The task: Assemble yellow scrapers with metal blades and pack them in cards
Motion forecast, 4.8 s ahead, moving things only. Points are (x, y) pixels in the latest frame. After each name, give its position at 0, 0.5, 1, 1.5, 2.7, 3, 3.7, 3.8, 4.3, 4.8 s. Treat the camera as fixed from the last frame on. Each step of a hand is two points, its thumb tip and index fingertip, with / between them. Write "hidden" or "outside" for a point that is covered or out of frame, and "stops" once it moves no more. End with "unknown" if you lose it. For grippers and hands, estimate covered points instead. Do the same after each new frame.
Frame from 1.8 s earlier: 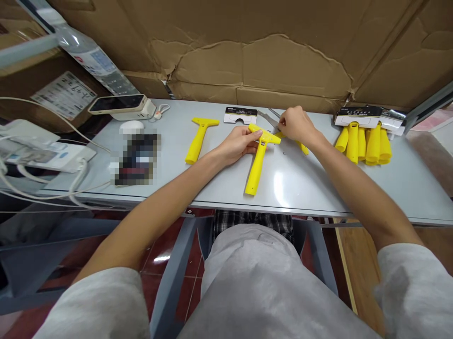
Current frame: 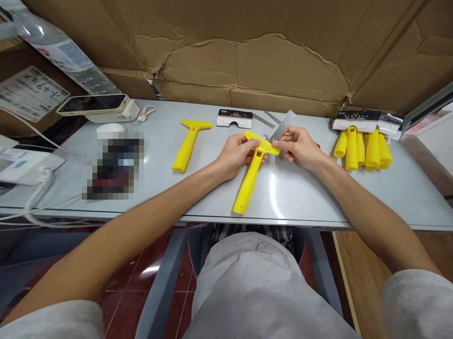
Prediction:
yellow scraper handle: (251, 173) (244, 178) (238, 179) (235, 174) (255, 178) (255, 179) (255, 179) (255, 179) (256, 180) (249, 179)
metal scraper blade: (282, 126) (284, 133) (277, 138) (273, 136) (263, 141) (258, 139) stops
left hand: (262, 143)/(262, 144) (268, 148)/(264, 145) (264, 146)/(263, 144) (259, 143)/(258, 139) (277, 151)/(267, 147) (278, 152)/(268, 149) (279, 149)/(265, 145) (279, 149)/(264, 145) (277, 150)/(261, 144) (270, 140)/(257, 143)
right hand: (270, 147)/(281, 142) (267, 148)/(271, 145) (287, 130)/(293, 127) (285, 131)/(292, 127) (274, 138)/(281, 140) (271, 142)/(277, 144) (269, 141)/(278, 144) (269, 140)/(277, 144) (268, 142)/(277, 146) (266, 144)/(276, 147)

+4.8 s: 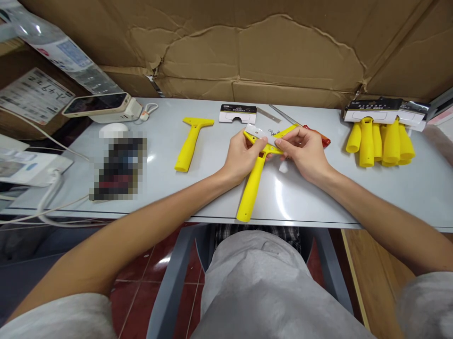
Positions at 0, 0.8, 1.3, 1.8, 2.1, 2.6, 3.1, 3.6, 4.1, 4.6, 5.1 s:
yellow scraper handle: (253, 178) (252, 180) (252, 180) (265, 177) (271, 180) (270, 176) (275, 172) (275, 173) (275, 182) (280, 176) (279, 171)
metal scraper blade: (261, 135) (261, 137) (260, 136) (269, 135) (271, 137) (270, 136) (271, 135) (271, 136) (267, 141) (273, 137) (273, 134)
left hand: (276, 136)/(262, 139) (270, 139)/(259, 137) (267, 140)/(257, 138) (258, 130)/(257, 130) (258, 136)/(259, 123) (256, 134)/(246, 124) (258, 135)/(256, 127) (264, 136)/(263, 141) (271, 144)/(268, 144) (268, 140)/(265, 142) (262, 135)/(260, 136)
right hand: (272, 140)/(282, 143) (273, 147)/(277, 138) (273, 147)/(274, 143) (282, 140)/(281, 137) (285, 141)/(281, 137) (281, 140)/(277, 137) (284, 137)/(285, 131) (281, 137)/(285, 132) (277, 144)/(278, 143) (279, 135)/(280, 138) (283, 136)/(283, 139)

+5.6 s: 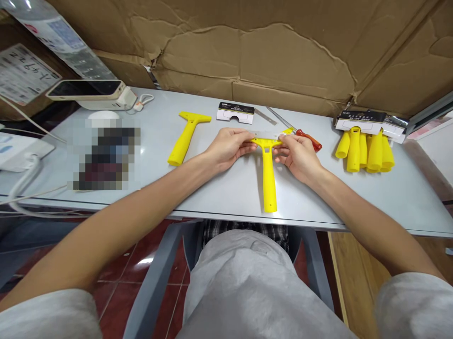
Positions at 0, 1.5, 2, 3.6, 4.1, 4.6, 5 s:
yellow scraper handle: (268, 171) (269, 170) (282, 156) (288, 154) (284, 158) (282, 161) (280, 164)
metal scraper blade: (267, 136) (268, 136) (284, 118) (289, 121) (285, 123) (281, 126) (281, 129)
yellow clamp plate: (285, 132) (285, 132) (285, 132) (245, 115) (249, 117) (242, 113) (244, 121)
left hand: (257, 136)/(255, 137) (253, 133)/(252, 131) (242, 130)/(242, 123) (238, 123)/(240, 122) (241, 123)/(251, 118) (242, 120)/(240, 102) (245, 116)/(245, 116)
right hand: (277, 136)/(277, 140) (276, 140)/(277, 141) (295, 127)/(295, 128) (298, 124)/(304, 130) (295, 129)/(297, 132) (292, 131)/(295, 134) (287, 133)/(291, 136)

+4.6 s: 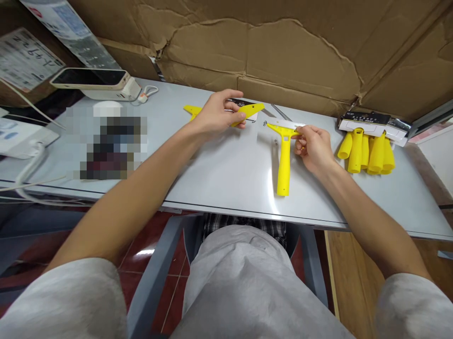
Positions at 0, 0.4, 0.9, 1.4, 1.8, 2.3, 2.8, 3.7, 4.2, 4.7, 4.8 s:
yellow scraper handle: (285, 159) (282, 163) (281, 164) (281, 165) (280, 166) (281, 166) (281, 167) (277, 167) (279, 165) stops
yellow clamp plate: (249, 110) (251, 118) (255, 107) (274, 121) (276, 126) (276, 129) (279, 131) (275, 132) stops
left hand: (247, 117)/(246, 99) (250, 113)/(250, 113) (246, 102)/(243, 96) (262, 118)/(260, 116) (267, 125)/(264, 121) (265, 125)/(265, 127) (269, 129)/(265, 131) (264, 132)/(265, 128) (263, 130)/(264, 125) (265, 134)/(264, 131) (266, 135)/(264, 132)
right hand: (296, 130)/(299, 133) (292, 132)/(295, 135) (289, 132)/(293, 137) (288, 133)/(291, 137) (288, 133)/(292, 138) (288, 134)/(292, 139) (289, 137)/(290, 139) (283, 132)/(287, 136) (286, 121)/(284, 134) stops

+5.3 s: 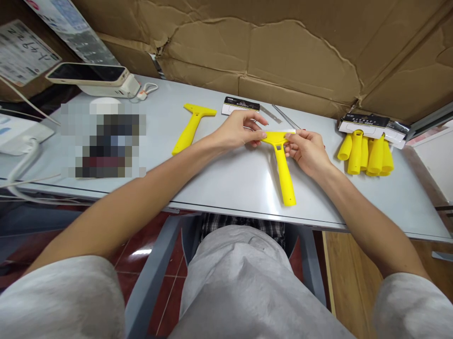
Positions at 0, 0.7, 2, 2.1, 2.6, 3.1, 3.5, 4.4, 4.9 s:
yellow scraper handle: (284, 169) (284, 168) (280, 168) (279, 167) (289, 153) (291, 151) (285, 160) (280, 165) (280, 166)
metal scraper blade: (289, 132) (284, 129) (284, 130) (283, 130) (298, 117) (298, 113) (290, 123) (283, 130) (282, 127)
yellow clamp plate: (276, 137) (277, 135) (277, 135) (276, 135) (291, 121) (293, 118) (283, 128) (276, 134) (277, 133)
left hand: (268, 138)/(266, 127) (265, 133)/(261, 122) (265, 132)/(264, 137) (265, 132)/(264, 137) (246, 121)/(249, 118) (258, 131)/(266, 125) (256, 131)/(260, 133) (247, 135)/(255, 134) (247, 136)/(254, 135)
right hand: (281, 134)/(288, 138) (284, 133)/(287, 137) (281, 137)/(287, 140) (282, 137)/(287, 140) (301, 127)/(303, 129) (303, 125)/(305, 127) (291, 131)/(295, 134) (284, 135)/(290, 138) (284, 135)/(290, 139)

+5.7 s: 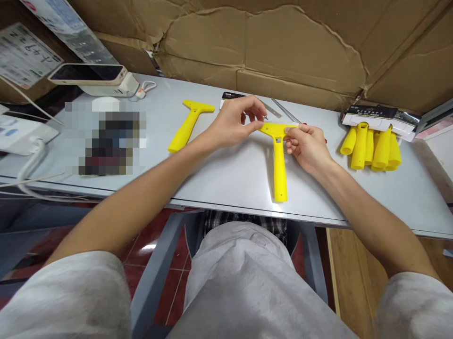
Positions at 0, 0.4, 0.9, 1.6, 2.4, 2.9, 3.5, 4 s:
left hand: (263, 124)/(263, 116) (262, 128)/(266, 121) (266, 126)/(269, 110) (268, 120)/(256, 130) stops

